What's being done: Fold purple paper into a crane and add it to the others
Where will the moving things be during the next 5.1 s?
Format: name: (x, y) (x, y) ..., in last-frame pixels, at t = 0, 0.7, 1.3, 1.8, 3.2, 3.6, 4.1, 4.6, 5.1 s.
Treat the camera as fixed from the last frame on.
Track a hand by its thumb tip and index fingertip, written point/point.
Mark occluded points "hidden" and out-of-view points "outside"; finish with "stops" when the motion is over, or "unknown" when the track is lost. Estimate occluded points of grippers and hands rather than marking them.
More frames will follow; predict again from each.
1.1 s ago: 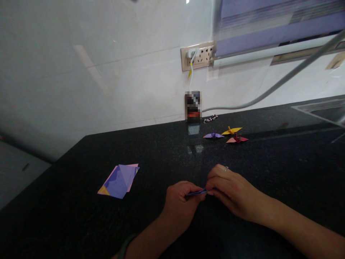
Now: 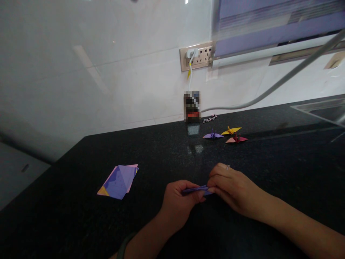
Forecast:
folded purple origami paper: (198, 190) (201, 189) (200, 189) (203, 193) (191, 169) (188, 171) (181, 169) (202, 166) (212, 169)
left hand: (205, 193)/(203, 191) (202, 189)/(201, 190) (194, 178)/(201, 185) (201, 188)/(202, 192) (196, 166)/(196, 174) (189, 164)/(190, 174) (181, 161)/(182, 172) (203, 179)/(202, 179) (205, 182)/(208, 185)
right hand: (212, 188)/(210, 191) (206, 189)/(206, 194) (208, 187)/(209, 194) (206, 187)/(207, 195) (196, 176)/(203, 189) (197, 182)/(202, 195) (201, 199)/(211, 207) (204, 170)/(207, 178) (206, 180)/(208, 182)

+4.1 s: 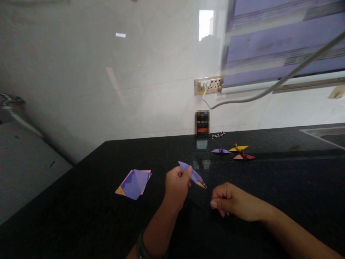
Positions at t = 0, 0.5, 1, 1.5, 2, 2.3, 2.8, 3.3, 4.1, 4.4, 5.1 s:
folded purple origami paper: (193, 175) (212, 175) (219, 178) (222, 182) (221, 184) (222, 183) (223, 182) (221, 186) (233, 171) (219, 183) (220, 183)
left hand: (194, 168)/(194, 178) (212, 184)/(211, 186) (213, 188)/(216, 192) (214, 188)/(216, 196) (221, 196)/(220, 203) (220, 189)/(225, 200) (222, 195)/(220, 198) (222, 193)/(219, 203) (218, 191)/(220, 200) (221, 195)/(220, 199) (222, 196)/(219, 203)
right hand: (210, 203)/(218, 212) (213, 178)/(215, 185) (214, 186)/(216, 189) (215, 184)/(219, 190) (216, 178)/(222, 189) (218, 176)/(225, 188) (219, 175)/(224, 185) (221, 171)/(229, 184) (235, 159)/(240, 173) (215, 180)/(219, 191) (214, 182)/(218, 190)

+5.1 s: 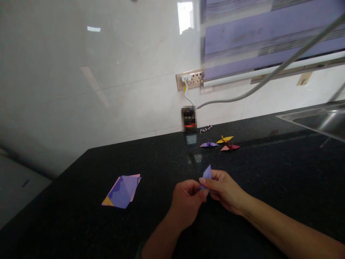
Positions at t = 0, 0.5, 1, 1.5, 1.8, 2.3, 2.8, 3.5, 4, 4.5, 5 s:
folded purple origami paper: (206, 178) (204, 177) (203, 175) (202, 171) (202, 172) (206, 175) (203, 173) (192, 178) (197, 185) stops
left hand: (208, 192)/(206, 199) (202, 185)/(203, 187) (205, 186)/(206, 194) (202, 181)/(204, 192) (201, 182)/(203, 194) (203, 185)/(204, 198) (201, 183)/(204, 197) (179, 170)/(186, 167) (195, 181)/(197, 184) (197, 183)/(196, 178) (196, 185)/(198, 177)
right hand: (200, 178)/(205, 186) (201, 178)/(202, 184) (204, 171)/(207, 181) (202, 181)/(209, 187) (202, 180)/(207, 187) (213, 161)/(209, 164) (220, 152)/(210, 159) (196, 193)/(200, 198) (199, 183)/(202, 189) (201, 181)/(198, 172) (202, 182)/(198, 179)

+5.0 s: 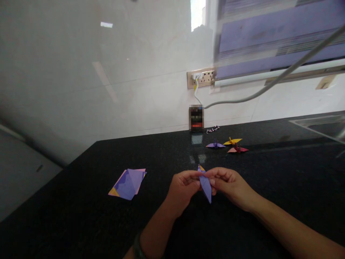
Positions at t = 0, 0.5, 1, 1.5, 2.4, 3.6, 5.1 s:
left hand: (204, 183)/(206, 176) (205, 186)/(204, 182) (205, 185)/(206, 181) (205, 185)/(205, 182) (204, 179)/(200, 175) (206, 180)/(203, 188) (204, 181)/(207, 188)
right hand: (210, 181)/(205, 178) (209, 190)/(204, 182) (211, 184)/(204, 182) (210, 184)/(206, 185) (207, 177)/(208, 183) (205, 187)/(210, 193) (206, 183)/(207, 184)

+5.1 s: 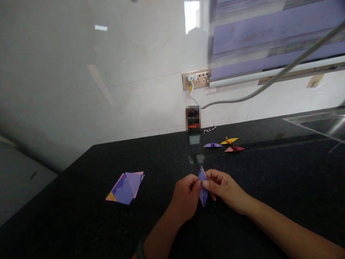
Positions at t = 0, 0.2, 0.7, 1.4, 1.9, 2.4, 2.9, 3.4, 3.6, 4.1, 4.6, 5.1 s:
folded purple origami paper: (203, 187) (210, 195) (210, 194) (206, 189) (204, 189) (209, 192) (202, 188) (204, 185) (205, 185) (201, 174) (201, 175) (199, 180)
left hand: (202, 182)/(204, 189) (209, 189)/(212, 197) (208, 189)/(212, 196) (203, 181)/(205, 190) (203, 180)/(208, 188) (200, 177)/(209, 186) (200, 180)/(194, 174) (202, 189)/(203, 184) (202, 189)/(204, 185) (202, 184)/(202, 184) (203, 181)/(195, 172) (202, 182)/(199, 188)
right hand: (203, 184)/(205, 185) (205, 184)/(211, 187) (209, 171)/(211, 186) (205, 183)/(214, 193) (210, 171)/(205, 182) (206, 178)/(210, 183) (207, 190)/(201, 188) (208, 186)/(203, 184) (208, 188)/(203, 185) (206, 182)/(205, 186) (204, 181)/(205, 174) (202, 186)/(202, 183)

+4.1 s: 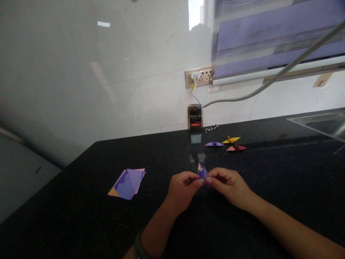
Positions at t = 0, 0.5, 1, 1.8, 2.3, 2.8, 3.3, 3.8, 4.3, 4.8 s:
folded purple origami paper: (202, 172) (202, 173) (201, 177) (202, 193) (204, 174) (208, 177) (214, 182) (212, 183) (213, 185) (209, 176)
left hand: (204, 181)/(203, 181) (204, 179)/(196, 170) (204, 179)/(201, 186) (203, 180)/(199, 194) (205, 182)/(206, 193) (209, 186)/(212, 194) (214, 193)/(219, 202) (213, 191)/(217, 202) (213, 192)/(216, 204) (209, 185)/(212, 196)
right hand: (207, 180)/(207, 183) (205, 178)/(207, 172) (204, 183)/(204, 181) (204, 195)/(209, 202) (206, 179)/(208, 186) (207, 178)/(212, 186) (207, 185)/(212, 187) (208, 175)/(210, 187) (211, 170)/(207, 182) (208, 179)/(213, 185)

